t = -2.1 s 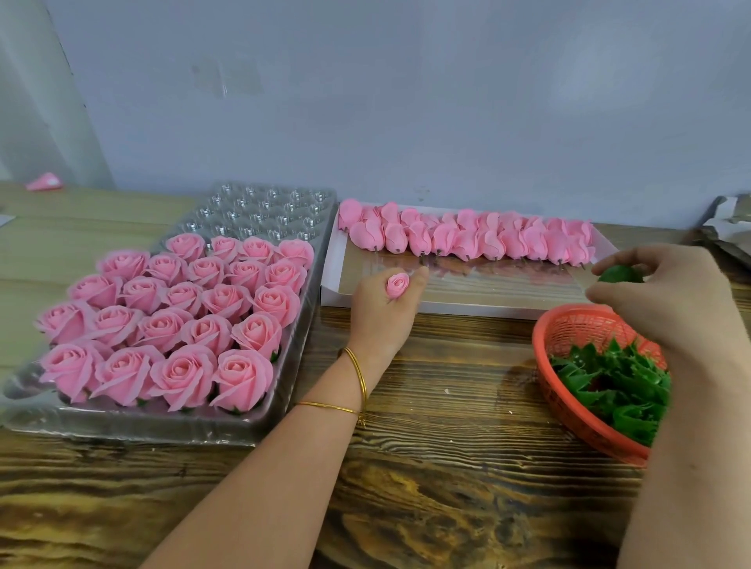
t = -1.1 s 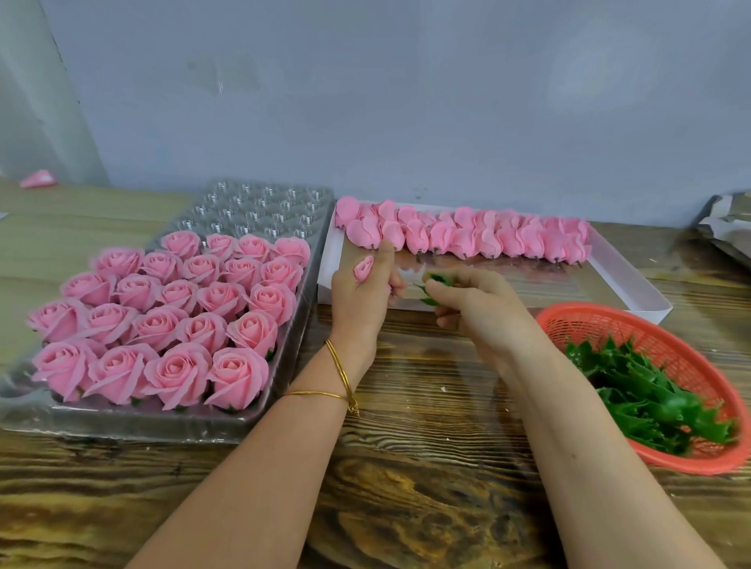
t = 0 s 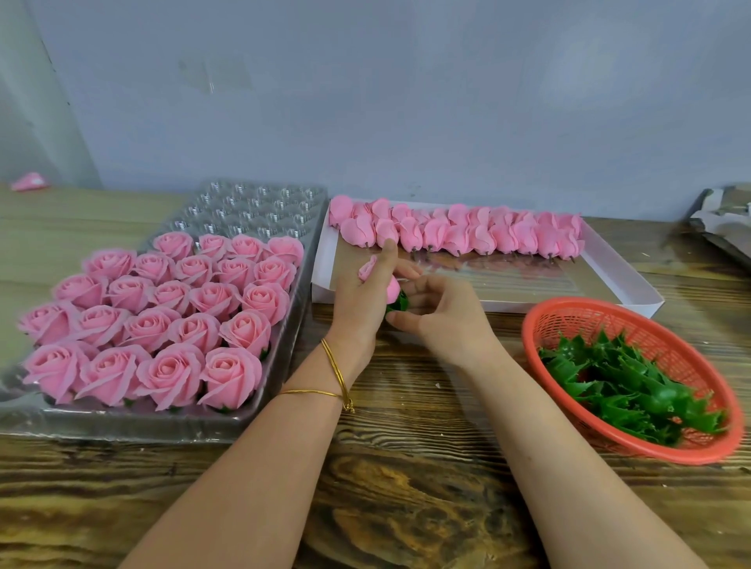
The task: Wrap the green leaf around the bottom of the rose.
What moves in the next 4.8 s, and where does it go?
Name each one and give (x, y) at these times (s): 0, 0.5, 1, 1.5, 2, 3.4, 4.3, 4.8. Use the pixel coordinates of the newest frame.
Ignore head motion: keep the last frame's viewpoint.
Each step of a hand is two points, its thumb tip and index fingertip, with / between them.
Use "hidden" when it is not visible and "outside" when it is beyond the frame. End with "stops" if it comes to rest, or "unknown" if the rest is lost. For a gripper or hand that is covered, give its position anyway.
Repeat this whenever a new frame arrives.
right hand: (386, 322)/(391, 296) (396, 325)/(395, 294) (399, 294)/(401, 293) (393, 311)/(399, 295) (389, 319)/(396, 297) (382, 316)/(400, 293) (389, 323)/(392, 301) (398, 303)/(393, 289)

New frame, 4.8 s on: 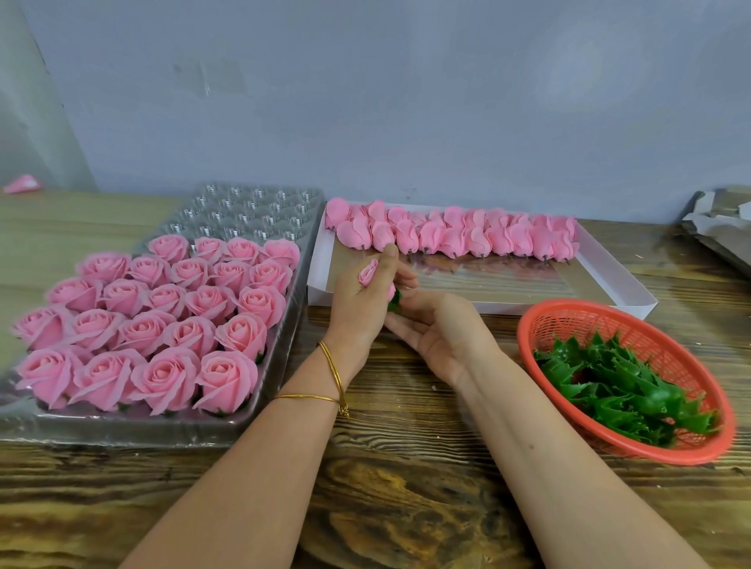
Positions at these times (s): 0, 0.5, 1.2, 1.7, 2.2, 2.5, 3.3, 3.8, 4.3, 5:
right hand: (394, 305)/(389, 292) (391, 306)/(397, 296) (392, 313)/(395, 293) (386, 320)/(395, 295) (389, 314)/(384, 295) (387, 313)/(382, 293) (391, 313)/(388, 288) (391, 304)/(385, 290) (388, 306)/(382, 285) (386, 295)/(379, 290)

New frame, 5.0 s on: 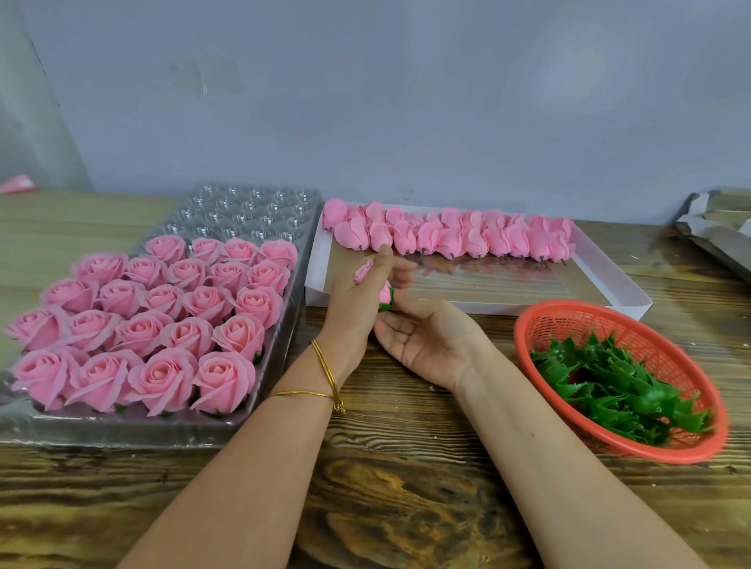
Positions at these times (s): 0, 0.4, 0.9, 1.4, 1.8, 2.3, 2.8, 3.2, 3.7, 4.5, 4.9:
pink rose head: (375, 283) (375, 282) (374, 282) (374, 281) (376, 283) (376, 285) (376, 285) (376, 287) (386, 269) (380, 278) (372, 272)
left hand: (385, 246)/(412, 269) (386, 244)/(410, 251) (388, 248)/(397, 287) (386, 244)/(412, 271) (399, 250)/(420, 259) (394, 245)/(425, 259) (397, 248)/(424, 266) (401, 250)/(425, 270) (418, 255)/(414, 264) (422, 280)/(424, 281) (413, 259)/(413, 275)
right hand: (384, 295)/(376, 290) (380, 309)/(375, 292) (382, 306)/(381, 284) (383, 302)/(376, 290) (384, 305)/(374, 287) (387, 294)/(378, 286) (386, 297)/(373, 285) (383, 302)/(370, 283) (395, 288)/(385, 270) (390, 306)/(371, 277) (384, 302)/(379, 295)

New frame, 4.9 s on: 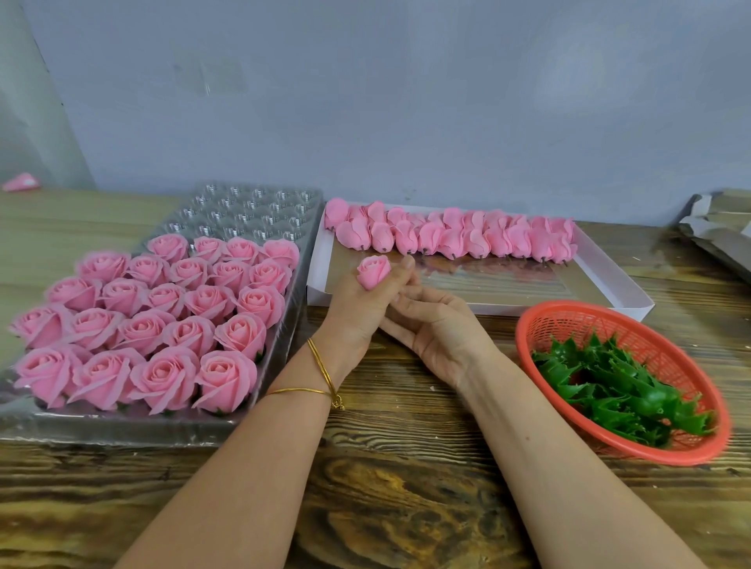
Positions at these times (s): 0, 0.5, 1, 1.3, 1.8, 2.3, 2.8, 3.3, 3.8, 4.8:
pink rose head: (373, 272) (374, 272) (372, 270) (371, 270) (391, 284) (402, 296) (405, 290) (398, 287) (417, 301) (418, 298)
left hand: (414, 259)/(415, 275) (414, 257)/(413, 276) (414, 257)/(414, 279) (412, 258)/(414, 277) (425, 277)/(415, 288) (417, 291)/(423, 307) (419, 287)/(423, 307) (411, 289)/(412, 306) (440, 337)/(429, 328) (427, 343)/(422, 326)
right hand: (385, 302)/(380, 295) (379, 314)/(381, 307) (379, 313)/(377, 308) (383, 319)/(379, 306) (425, 266)/(425, 269) (393, 276)/(389, 281) (375, 283)/(378, 275) (376, 284)/(381, 285) (419, 253)/(404, 276) (382, 300)/(375, 294)

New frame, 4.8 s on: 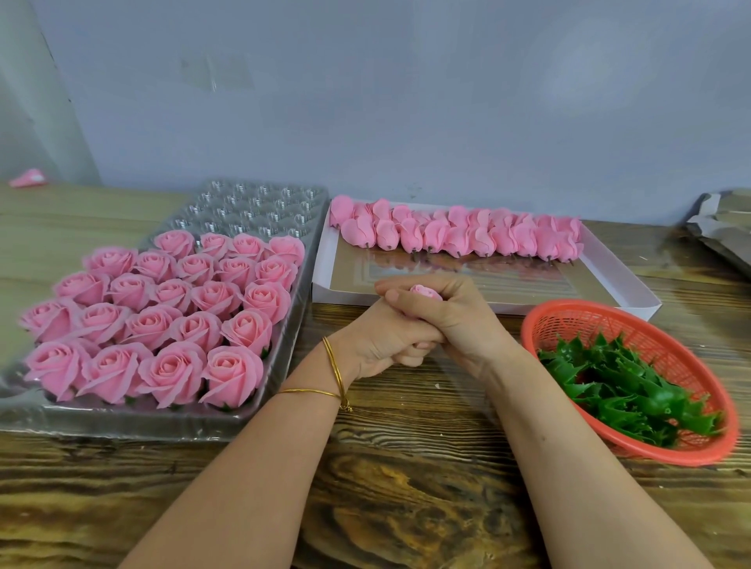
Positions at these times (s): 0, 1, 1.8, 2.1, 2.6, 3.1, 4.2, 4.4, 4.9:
pink rose head: (424, 296) (403, 291) (416, 295) (416, 297) (405, 289) (408, 300) (411, 291) (403, 292) (419, 306)
left hand: (432, 340)/(427, 323) (448, 306)/(446, 290) (436, 296)/(441, 308) (427, 302)/(435, 314) (426, 297)/(426, 303) (420, 295)/(427, 308) (419, 289)/(423, 309) (429, 295)/(437, 296) (450, 329)/(452, 306)
right hand: (388, 297)/(380, 291) (404, 269)/(400, 256) (380, 288)/(381, 275) (379, 292)/(387, 268) (424, 258)/(419, 278) (409, 283)/(410, 298) (369, 288)/(384, 270) (391, 272)/(391, 255) (404, 263)/(390, 294)

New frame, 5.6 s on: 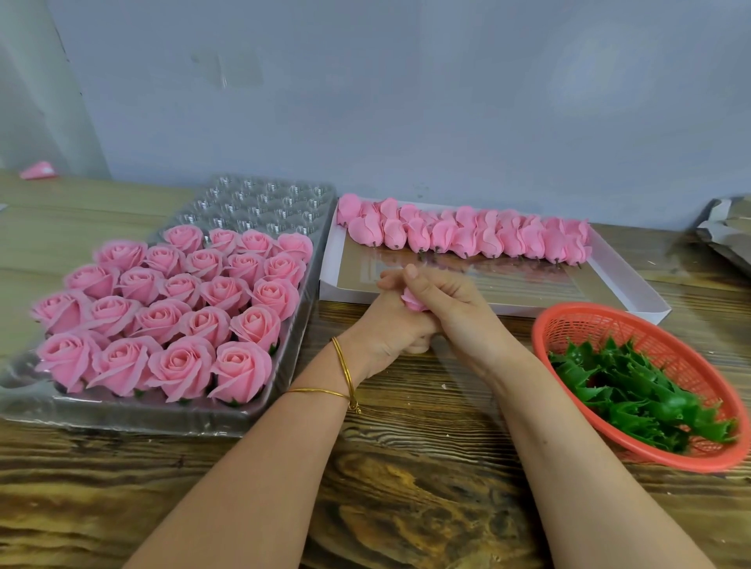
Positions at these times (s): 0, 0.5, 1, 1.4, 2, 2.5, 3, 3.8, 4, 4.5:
left hand: (445, 322)/(442, 321) (431, 314)/(435, 303) (446, 321)/(443, 314) (447, 325)/(442, 316) (444, 320)/(440, 313) (448, 304)/(445, 306) (445, 312)/(442, 299) (446, 329)/(454, 318) (448, 329)/(447, 313) (453, 325)/(451, 290)
right hand: (408, 271)/(381, 287) (395, 288)/(380, 268) (429, 248)/(414, 303) (428, 254)/(408, 262) (395, 281)/(381, 278) (388, 289)/(385, 267) (418, 260)/(394, 272) (438, 270)/(430, 272) (428, 267)/(415, 280) (417, 269)/(404, 287)

